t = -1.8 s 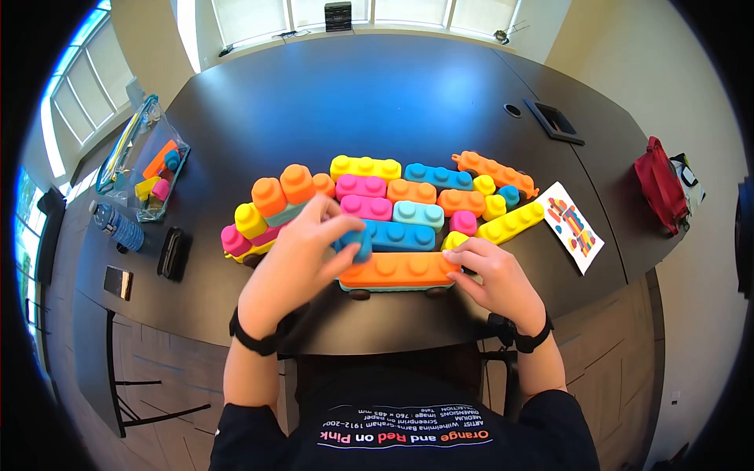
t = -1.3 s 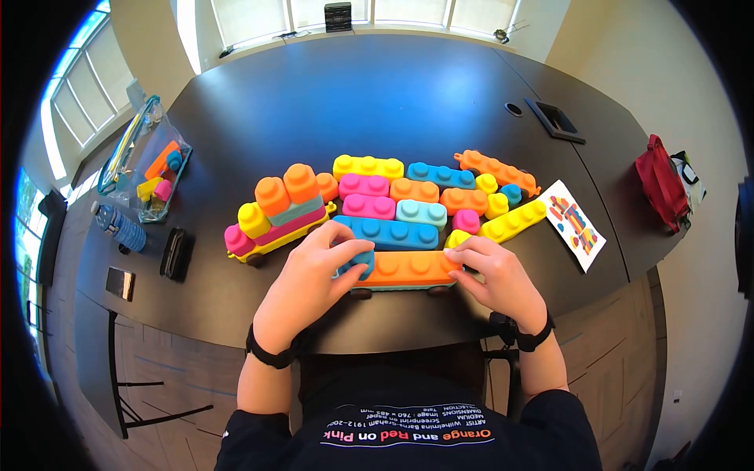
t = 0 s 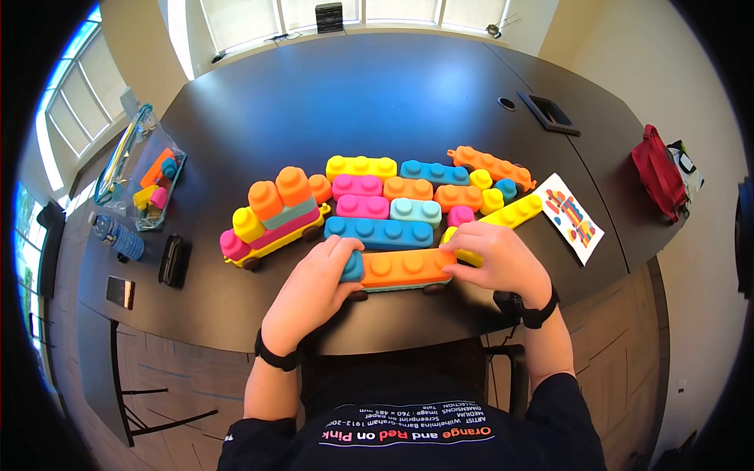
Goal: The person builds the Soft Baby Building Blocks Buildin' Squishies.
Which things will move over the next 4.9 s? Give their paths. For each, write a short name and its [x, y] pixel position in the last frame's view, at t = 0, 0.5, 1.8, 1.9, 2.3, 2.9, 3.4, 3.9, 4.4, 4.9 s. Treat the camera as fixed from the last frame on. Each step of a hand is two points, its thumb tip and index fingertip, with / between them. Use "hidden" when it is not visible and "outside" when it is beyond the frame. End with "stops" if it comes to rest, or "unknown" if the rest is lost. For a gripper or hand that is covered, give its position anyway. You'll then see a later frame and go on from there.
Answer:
mint wagon with long orange block: [401, 270] [404, 271] hidden hidden [403, 271] [403, 270] [404, 271] [402, 282] [402, 282] [395, 284]
yellow three-stud block: [362, 167] [362, 167] [362, 167] [362, 167] [362, 167] [359, 165] [414, 192] [416, 254] stops
right hand: [450, 264]/[449, 250] [660, 201]/[645, 205] unknown

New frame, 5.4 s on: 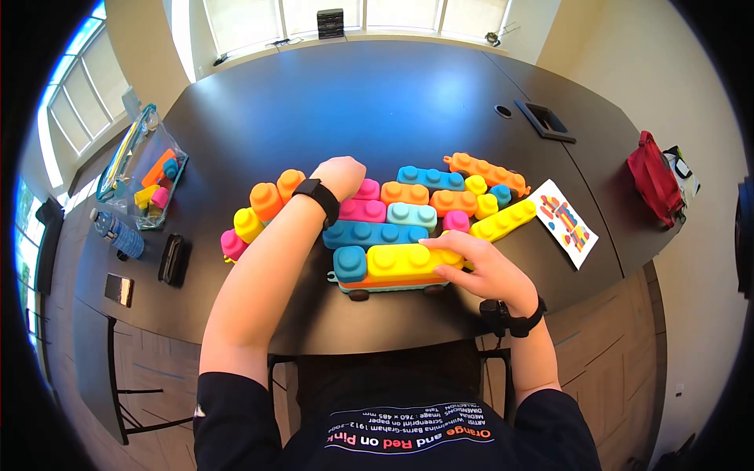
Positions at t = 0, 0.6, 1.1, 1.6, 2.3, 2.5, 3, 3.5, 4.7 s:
yellow three-stud block: [413, 260] [415, 260] [417, 259] [414, 261] [411, 263] [411, 262] [402, 276] stops
pink two-stud block: [364, 190] [378, 158] [364, 254] [359, 254] [352, 252] [354, 251] [361, 250] [361, 250] [354, 250]
pink two-stud block: [362, 211] [362, 211] [362, 211] [362, 211] [374, 185] [422, 211] [429, 248] stops
left hand: [345, 178]/[349, 177] [362, 171]/[369, 147] [351, 272]/[364, 238] [354, 265]/[353, 235] stops

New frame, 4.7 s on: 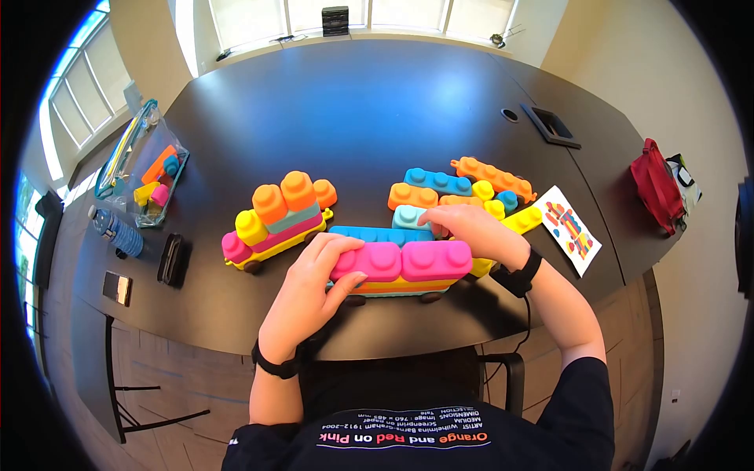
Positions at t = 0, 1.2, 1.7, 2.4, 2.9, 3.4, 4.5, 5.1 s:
mint wagon with long orange block: [398, 292] [395, 294] [397, 291] [398, 290] [402, 291] [398, 290] [391, 293] [372, 207]
yellow three-stud block: [408, 285] [402, 285] [406, 283] [411, 282] [414, 282] [410, 281] [402, 285] [396, 197]
pink two-stud block: [366, 261] [366, 279] [369, 277] [372, 278] [376, 277] [372, 276] [366, 279] [359, 172]
pink two-stud block: [436, 260] [431, 278] [435, 276] [438, 274] [441, 276] [436, 275] [427, 277] [432, 187]
long blue four-stud block: [383, 235] [400, 247] [400, 249] [409, 248] [413, 248] [409, 248] [406, 248] [413, 155]
small orange one-stud block: [324, 193] [324, 193] [324, 193] [324, 193] [320, 185] [354, 153] [338, 242] [382, 108]
left hand: [361, 274]/[357, 243] [347, 257]/[336, 219] [348, 261]/[336, 224] [340, 246]/[346, 222] [334, 202]/[334, 193] [349, 167]/[366, 136] [340, 275]/[333, 201] [257, 233]/[247, 185]
right hand: [438, 238]/[430, 228] [461, 251]/[457, 220] [458, 261]/[447, 227] [458, 275]/[462, 216] [458, 270]/[463, 223] [453, 271]/[457, 222] [443, 277]/[446, 218] [444, 197]/[460, 149]

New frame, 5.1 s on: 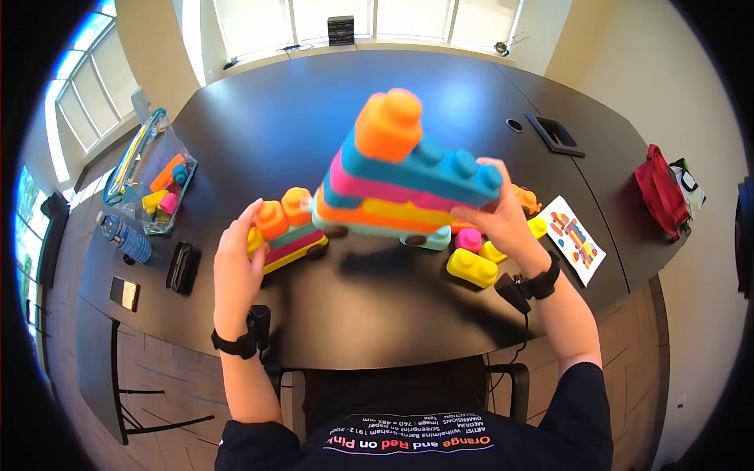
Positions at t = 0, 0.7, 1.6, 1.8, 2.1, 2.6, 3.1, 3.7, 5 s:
mint wagon with long orange block: [379, 221] [362, 193] [382, 181] [384, 182] stops
small blue one-stud block: [337, 195] [327, 177] [348, 162] [351, 166] [348, 170] stops
yellow three-stud block: [403, 212] [376, 176] [398, 166] stops
pink two-stud block: [368, 187] [341, 165] [365, 150] [366, 154] [363, 158] stops
pink two-stud block: [438, 203] [392, 164] [416, 154] stops
long blue four-stud block: [419, 171] [371, 142] [399, 131] [396, 134] [391, 137] stops
small orange one-stud block: [389, 125] [328, 128] [359, 108] [355, 115] [351, 118] [344, 123] stops
yellow wagon with stepped blocks: [284, 235] [265, 238] [297, 202] [291, 198] stops
orange wheeled wagon base: [525, 198] [525, 198] [525, 198] [525, 198] [525, 198] [525, 198] [509, 189] [500, 149] [406, 284]
left hand: [266, 244]/[257, 198] [239, 247]/[230, 204] [276, 209]/[274, 164] [273, 203]/[271, 160] [275, 201]/[272, 158] [278, 204]/[273, 158] [313, 247]/[303, 224] [345, 265]/[338, 233] [364, 303]/[369, 272]
right hand: [449, 211]/[465, 163] [402, 160]/[404, 132] [425, 153]/[431, 127] [424, 153]/[428, 127] [421, 156]/[422, 129] [435, 153]/[436, 126] [520, 192]/[520, 179] [511, 178]/[505, 141] [444, 251]/[440, 223]

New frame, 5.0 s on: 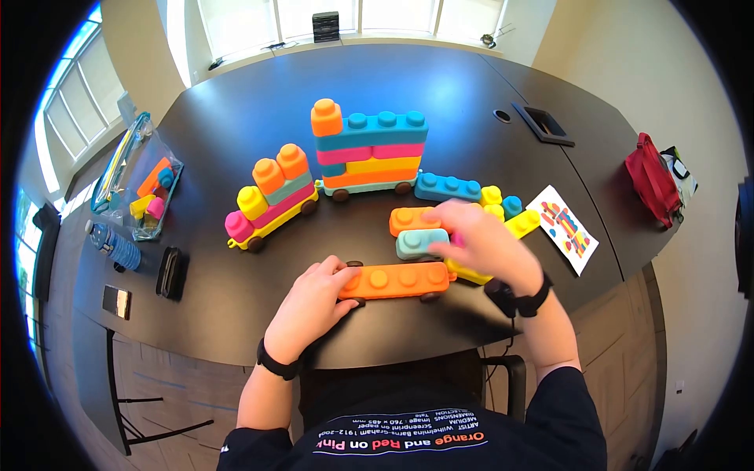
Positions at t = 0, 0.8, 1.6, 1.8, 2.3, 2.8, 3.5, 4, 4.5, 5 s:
orange wheeled wagon base: [395, 280] [394, 281] [393, 293] stops
blue three-stud block: [448, 188] [470, 164] [380, 277] stops
small yellow one-stud block: [490, 195] [490, 195] [490, 195] [490, 195] [490, 195] [490, 195] [490, 195] [474, 214] [441, 272] [440, 273]
left hand: [353, 301]/[357, 269] [345, 283]/[331, 231] [348, 282]/[345, 259] [350, 282]/[346, 260] [357, 289]/[354, 261] stops
right hand: [433, 245]/[427, 216] [494, 182]/[501, 168] [410, 282]/[413, 261] [410, 281]/[417, 263] [412, 282]/[419, 263] [461, 229]/[465, 214] [500, 195]/[502, 184] [482, 211]/[487, 193] [446, 278]/[450, 258] [442, 277]/[451, 260]

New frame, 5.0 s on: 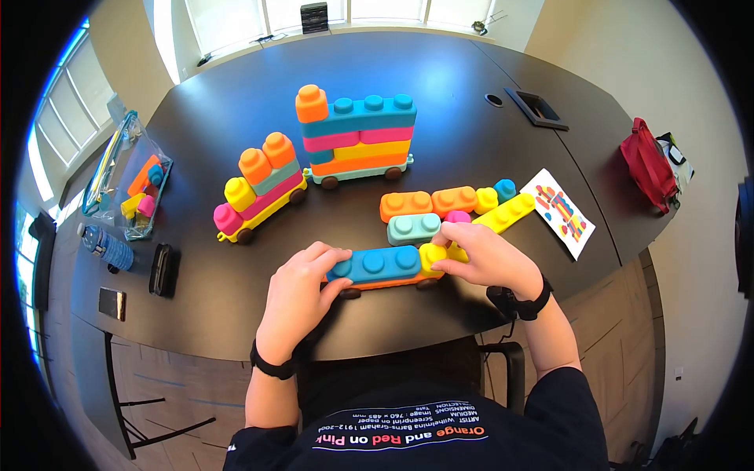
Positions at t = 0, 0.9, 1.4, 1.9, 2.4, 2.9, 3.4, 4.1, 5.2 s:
blue three-stud block: [373, 265] [374, 265] [374, 265] [374, 265] [374, 264] [373, 266] [372, 280] [388, 272] [380, 276]
orange two-stud block: [455, 200] [455, 200] [455, 200] [455, 200] [456, 201] [458, 173] [353, 259] stops
orange two-stud block: [405, 205] [405, 205] [405, 205] [405, 205] [405, 205] [405, 205] [405, 205] [405, 205] [422, 244]
left hand: [344, 281]/[346, 253] [345, 280]/[346, 254] [348, 279]/[347, 255] [345, 279]/[346, 253] [346, 279]/[346, 253] [347, 281]/[342, 238] [341, 287]/[323, 224] [347, 270]/[336, 239] [344, 272]/[333, 242]

